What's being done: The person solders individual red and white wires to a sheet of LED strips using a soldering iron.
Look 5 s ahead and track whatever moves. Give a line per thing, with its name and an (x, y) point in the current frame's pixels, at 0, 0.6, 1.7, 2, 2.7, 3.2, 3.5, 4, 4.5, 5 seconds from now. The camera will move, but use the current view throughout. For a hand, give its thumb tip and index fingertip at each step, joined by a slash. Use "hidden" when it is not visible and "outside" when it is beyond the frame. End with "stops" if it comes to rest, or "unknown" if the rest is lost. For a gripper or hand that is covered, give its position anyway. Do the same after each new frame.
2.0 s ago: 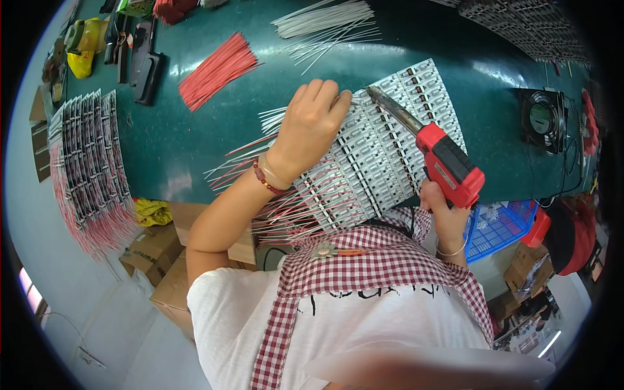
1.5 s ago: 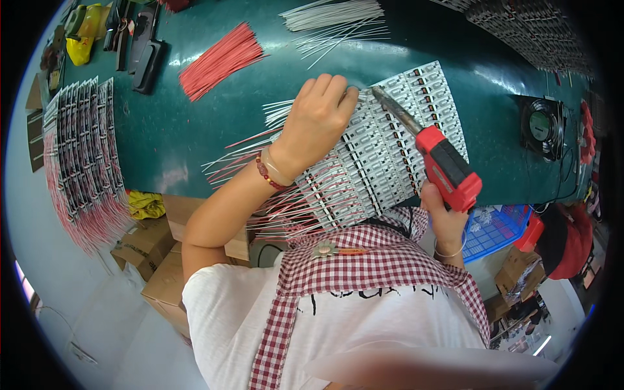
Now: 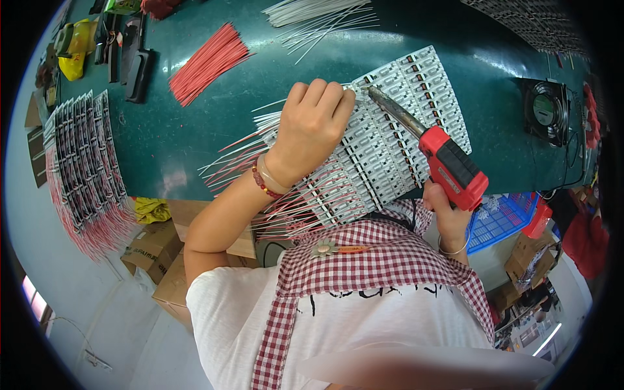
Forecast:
red and black soldering gun: (440, 150) (438, 151) (443, 155) (444, 157) (436, 167) (447, 167) (436, 166) (437, 165) (448, 164) (435, 166)
small bunch of white wires: (272, 122) (269, 117) (274, 111) (273, 108) (280, 127) stops
left hand: (338, 107)/(349, 93) (334, 107)/(349, 94) (339, 110)/(343, 97) (341, 109)/(345, 97) (344, 119)/(357, 101) stops
right hand: (422, 189)/(429, 172) (420, 190)/(427, 171) (421, 190)/(427, 180) (421, 192)/(424, 183) (419, 196)/(424, 187) (425, 200)/(429, 186) stops

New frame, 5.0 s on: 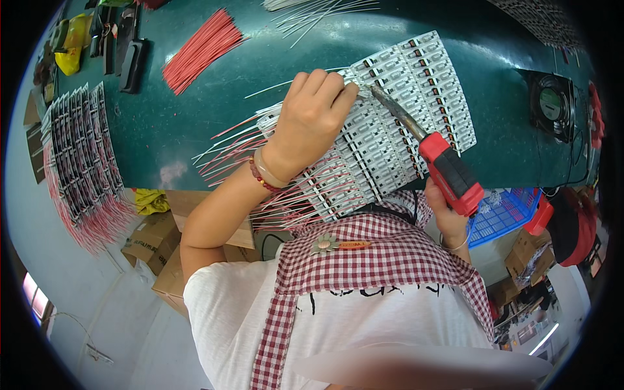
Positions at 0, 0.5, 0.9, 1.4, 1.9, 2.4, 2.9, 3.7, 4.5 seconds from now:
red and black soldering gun: (439, 157) (453, 160) (445, 164) (444, 167) (456, 169) (448, 175) (444, 177) (451, 179) (445, 181)
left hand: (341, 105)/(350, 90) (340, 100)/(353, 87) (345, 112)/(360, 95) (343, 113)/(358, 96) (344, 111)/(359, 96) (349, 121)/(365, 105) (349, 121)/(364, 105) (349, 119)/(362, 104) (356, 133)/(363, 117)
right hand: (424, 186)/(430, 173) (430, 193)/(434, 170) (423, 195)/(426, 184) (423, 196)/(427, 185) (428, 197)/(433, 182) (425, 202)/(430, 183) (423, 202)/(427, 190) stops

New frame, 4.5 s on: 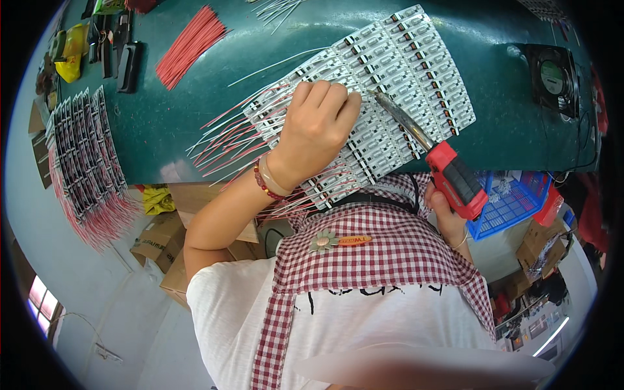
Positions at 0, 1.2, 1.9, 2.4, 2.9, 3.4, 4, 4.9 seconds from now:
red and black soldering gun: (447, 165) (452, 167) (448, 166) (453, 167) (451, 172) (450, 175) (440, 170) (448, 181)
left hand: (346, 116)/(352, 99) (348, 114)/(353, 100) (341, 111)/(354, 96) (346, 115)/(352, 100) (348, 118)/(361, 103) (346, 117)/(360, 104) (346, 117)/(357, 103) (349, 128)/(363, 111)
right hand: (425, 192)/(426, 177) (429, 196)/(432, 178) (428, 196)/(434, 169) (428, 197)/(432, 178) (431, 203)/(436, 172) (423, 200)/(427, 189) (419, 196)/(423, 183) (429, 212)/(425, 195)

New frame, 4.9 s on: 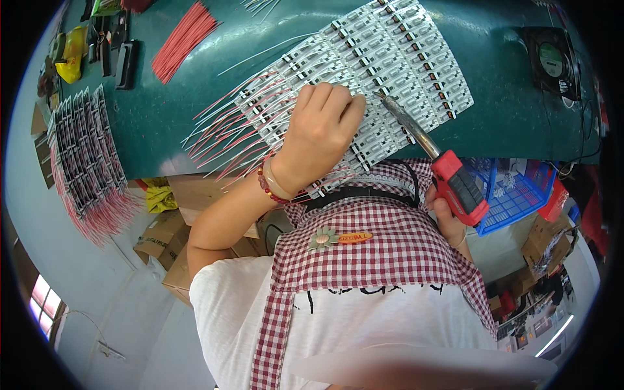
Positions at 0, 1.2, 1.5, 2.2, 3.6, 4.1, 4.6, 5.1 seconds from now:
red and black soldering gun: (451, 173) (445, 171) (451, 171) (449, 179) (450, 185) (449, 185) (452, 186) (457, 191)
left hand: (347, 117)/(361, 99) (349, 116)/(352, 105) (350, 116)/(350, 110) (347, 120)/(363, 106) (357, 130)/(363, 115) (356, 121)/(367, 116) (355, 121)/(368, 116) (360, 135)/(373, 125)
right hand: (432, 204)/(428, 187) (423, 196)/(425, 184) (427, 197)/(429, 183) (427, 203)/(428, 192) (430, 209)/(428, 202) (428, 210)/(428, 202) (429, 210)/(431, 200) (435, 215)/(433, 207)

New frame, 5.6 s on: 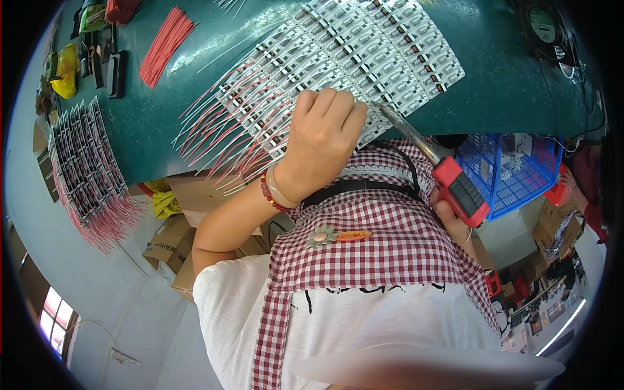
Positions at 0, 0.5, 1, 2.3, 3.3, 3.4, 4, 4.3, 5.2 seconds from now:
red and black soldering gun: (452, 178) (458, 183) (454, 184) (458, 178) (534, 127) (535, 128) (538, 125) (541, 129) (435, 87)
small bunch of red wires: hidden hidden hidden hidden (191, 32) (192, 33) (160, 57) (173, 20) (234, 83)
left hand: (354, 125)/(358, 113) (353, 122)/(363, 116) (356, 119)/(363, 115) (355, 117)/(359, 114) (191, 34)/(185, 32) (190, 35)/(185, 31) (139, 47)/(144, 28) (174, 24)/(184, 16) (297, 54)/(308, 34)
right hand: (431, 203)/(433, 194) (437, 208)/(436, 198) (434, 206)/(432, 198) (437, 205)/(431, 190) (527, 155)/(503, 120) (528, 156)/(504, 120) (530, 153)/(507, 118) (536, 160)/(509, 122) (424, 131)/(422, 114)

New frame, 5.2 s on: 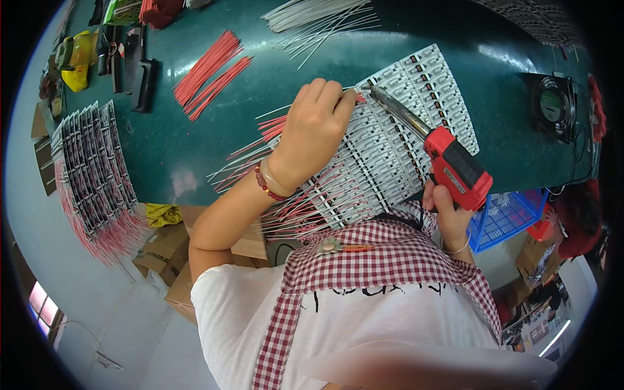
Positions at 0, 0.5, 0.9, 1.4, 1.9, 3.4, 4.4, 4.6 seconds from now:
red and black soldering gun: (445, 150) (458, 165) (462, 170) (448, 173) (453, 176) (537, 202) (445, 166) (445, 165)
small bunch of red wires: (278, 125) (284, 129) (281, 119) (294, 137) (298, 139) (296, 132) (288, 127) (289, 125)
left hand: (339, 108)/(352, 93) (349, 112)/(359, 97) (350, 116)/(363, 100) (359, 125)/(364, 111) (363, 128)/(366, 114) (362, 124)/(366, 113) (354, 118)/(356, 107) (354, 118)/(359, 106)
right hand: (432, 186)/(430, 170) (439, 198)/(442, 172) (446, 204)/(446, 173) (429, 203)/(429, 194) (436, 207)/(437, 191) (522, 228)/(515, 190) (427, 198)/(427, 183) (425, 199)/(425, 184)

